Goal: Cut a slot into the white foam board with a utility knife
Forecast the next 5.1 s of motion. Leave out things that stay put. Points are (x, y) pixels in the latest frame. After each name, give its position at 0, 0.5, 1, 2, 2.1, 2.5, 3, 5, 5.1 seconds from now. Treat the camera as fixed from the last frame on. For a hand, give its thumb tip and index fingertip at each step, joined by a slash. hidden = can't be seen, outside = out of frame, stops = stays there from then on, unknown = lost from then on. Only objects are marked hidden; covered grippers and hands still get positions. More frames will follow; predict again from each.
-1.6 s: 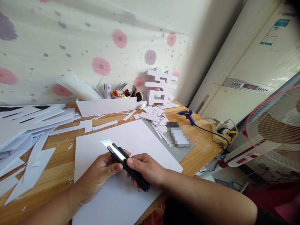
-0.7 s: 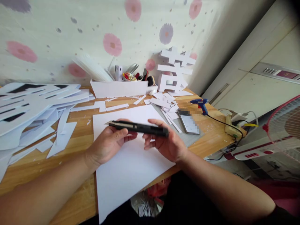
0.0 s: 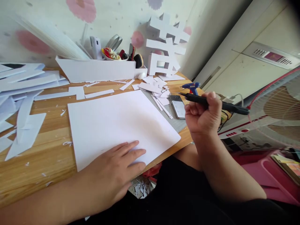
black utility knife: (215, 103) (204, 108) (163, 118) (150, 122) (150, 123) (151, 123) (150, 123) (150, 132) (150, 133)
large white foam board: (117, 131) (116, 124) (112, 123) (112, 125) (112, 125) (112, 125) (112, 125) hidden hidden
left hand: (131, 181)/(145, 171) (126, 158)/(145, 153) (139, 161)/(143, 152) (135, 169)/(144, 156) (136, 171)/(145, 155) (137, 168)/(144, 155) (137, 169)/(142, 156) unknown
right hand: (210, 90)/(204, 98) (194, 101)/(191, 95) (138, 118)/(140, 112) (131, 122)/(131, 116) (130, 122)/(131, 116) (132, 122)/(133, 115) (132, 122)/(131, 117) (132, 129)/(133, 122) (132, 130)/(133, 122)

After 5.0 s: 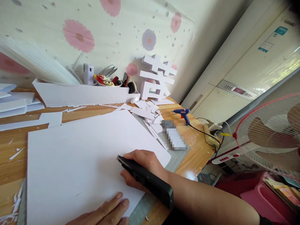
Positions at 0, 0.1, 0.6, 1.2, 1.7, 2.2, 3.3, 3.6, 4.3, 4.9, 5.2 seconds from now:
black utility knife: (144, 178) (145, 179) (146, 180) (148, 177) (150, 183) (155, 190) (164, 199) (170, 207) (192, 218) (153, 163) (146, 163)
right hand: (121, 176)/(122, 164) (120, 177)/(123, 164) (120, 179)/(123, 164) (125, 176)/(125, 164) (127, 177)/(123, 168) (130, 181)/(126, 173) (137, 189)/(131, 182) (141, 193)/(135, 189) (151, 209)/(150, 208) (127, 167)/(126, 153) (121, 165)/(122, 152)

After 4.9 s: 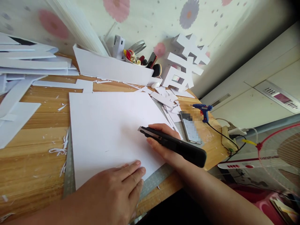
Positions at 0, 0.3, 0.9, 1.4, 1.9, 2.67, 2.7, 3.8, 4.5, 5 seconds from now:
black utility knife: (172, 144) (166, 142) (164, 141) (167, 147) (176, 162) (201, 194) (202, 196) outside (174, 136) (171, 140)
left hand: (140, 197)/(146, 183) (141, 198)/(147, 183) (140, 200)/(145, 183) (140, 200)/(145, 180) (138, 190)/(147, 180) (134, 187)/(147, 180) (134, 187)/(148, 179) (133, 191)/(147, 180) (144, 207)/(147, 184) (141, 199)/(146, 179)
right hand: (147, 141)/(148, 129) (142, 138)/(144, 128) (142, 138)/(143, 129) (145, 143)/(143, 137) (150, 155)/(149, 150) (166, 179)/(164, 176) (167, 180)/(165, 176) (173, 199)/(169, 183) (151, 134)/(152, 125) (150, 136)/(150, 128)

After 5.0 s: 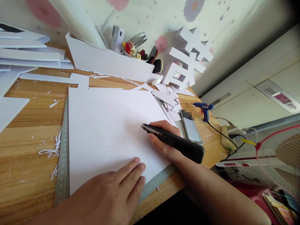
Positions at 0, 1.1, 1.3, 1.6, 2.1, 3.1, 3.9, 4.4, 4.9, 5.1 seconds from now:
black utility knife: (172, 141) (175, 149) (176, 152) (178, 156) (183, 164) (194, 179) (205, 194) (221, 207) (188, 145) (178, 139)
left hand: (140, 202)/(145, 180) (138, 197)/(144, 178) (134, 197)/(144, 180) (134, 195)/(146, 178) (137, 194)/(145, 179) (131, 194)/(146, 177) (133, 194)/(145, 178) (134, 194)/(146, 179) (141, 201)/(145, 182) (140, 199)/(145, 179)
right hand: (150, 136)/(150, 127) (152, 143)/(151, 135) (153, 145)/(152, 137) (155, 148)/(154, 141) (157, 154)/(156, 146) (164, 164)/(162, 155) (170, 174)/(168, 166) (181, 190)/(176, 183) (160, 140)/(161, 129) (153, 135)/(154, 125)

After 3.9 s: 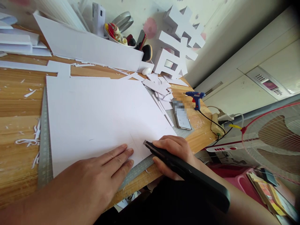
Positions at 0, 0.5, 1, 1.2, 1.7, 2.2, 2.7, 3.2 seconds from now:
black utility knife: (185, 171) (199, 180) (173, 129) (164, 125) (159, 125) (157, 126) (162, 136) (173, 153)
left hand: (119, 177)/(133, 163) (119, 176)/(134, 164) (126, 181)/(133, 166) (126, 181)/(133, 164) (127, 183)/(133, 165) (128, 183)/(132, 165) (127, 182)/(134, 165) (122, 175)/(133, 164)
right hand: (156, 157)/(152, 149) (165, 169)/(160, 164) (147, 127)/(148, 117) (140, 123)/(141, 113) (136, 124)/(137, 115) (135, 124)/(135, 117) (141, 132)/(139, 126) (148, 146)/(146, 139)

